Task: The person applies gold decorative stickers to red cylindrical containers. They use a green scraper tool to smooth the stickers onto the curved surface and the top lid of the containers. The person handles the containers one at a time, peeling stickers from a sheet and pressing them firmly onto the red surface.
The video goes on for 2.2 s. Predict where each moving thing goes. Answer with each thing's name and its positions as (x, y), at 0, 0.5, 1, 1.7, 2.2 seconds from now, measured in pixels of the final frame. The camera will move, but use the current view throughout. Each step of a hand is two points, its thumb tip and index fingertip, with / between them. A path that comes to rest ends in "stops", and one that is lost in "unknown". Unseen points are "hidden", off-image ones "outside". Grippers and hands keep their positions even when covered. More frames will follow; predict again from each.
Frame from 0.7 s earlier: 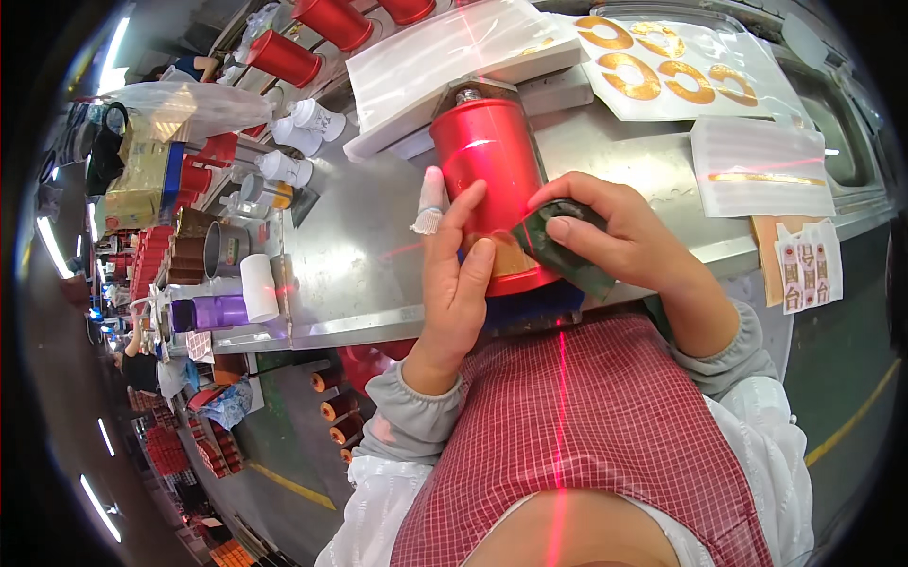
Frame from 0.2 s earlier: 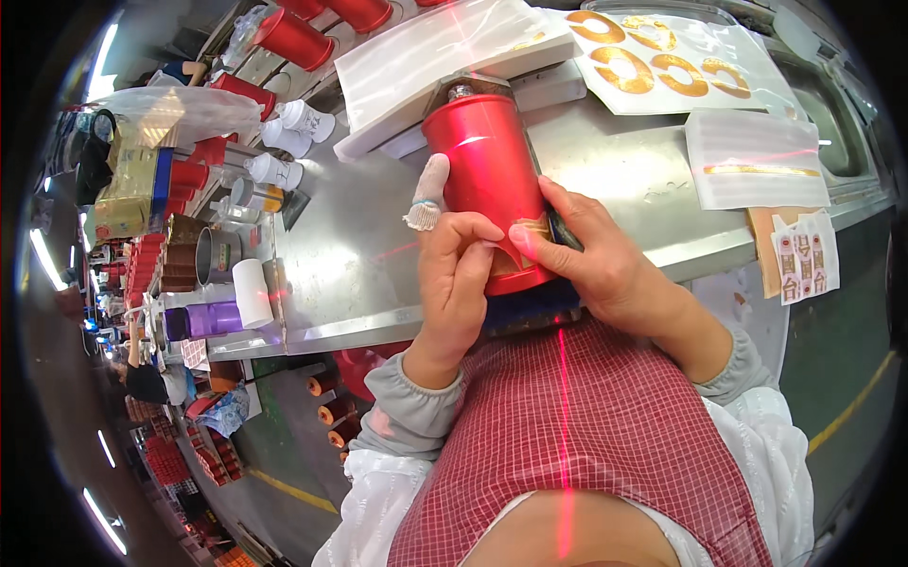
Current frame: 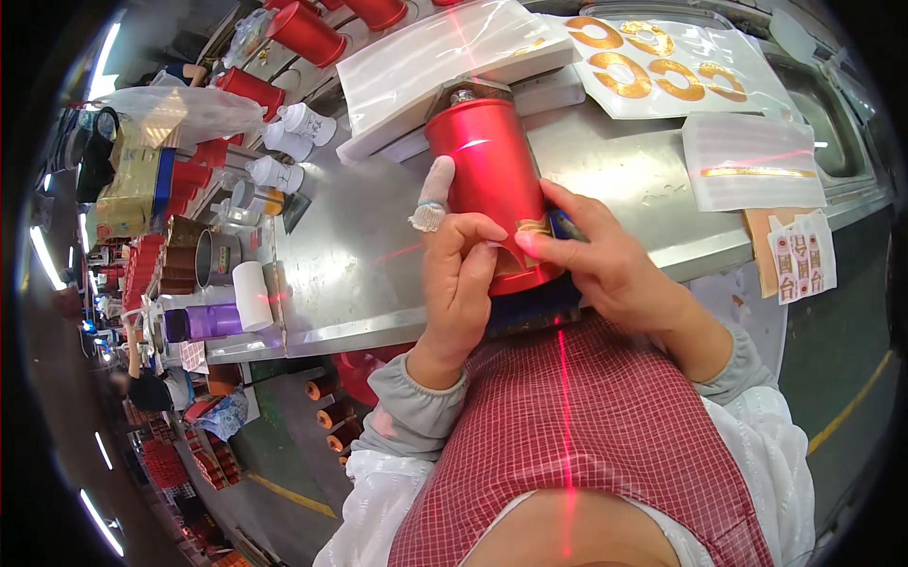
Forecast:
gold decorative sticker band: (516, 251) (493, 250) (505, 250) (508, 249) (495, 259)
left hand: (481, 243)/(496, 236) (487, 269)/(468, 217) (527, 289)/(470, 229) (478, 274)/(454, 209) (478, 271)/(488, 241)
right hand: (559, 263)/(524, 235) (503, 268)/(533, 233) (520, 235)/(535, 232) (570, 270)/(562, 203) (554, 240)/(531, 205)

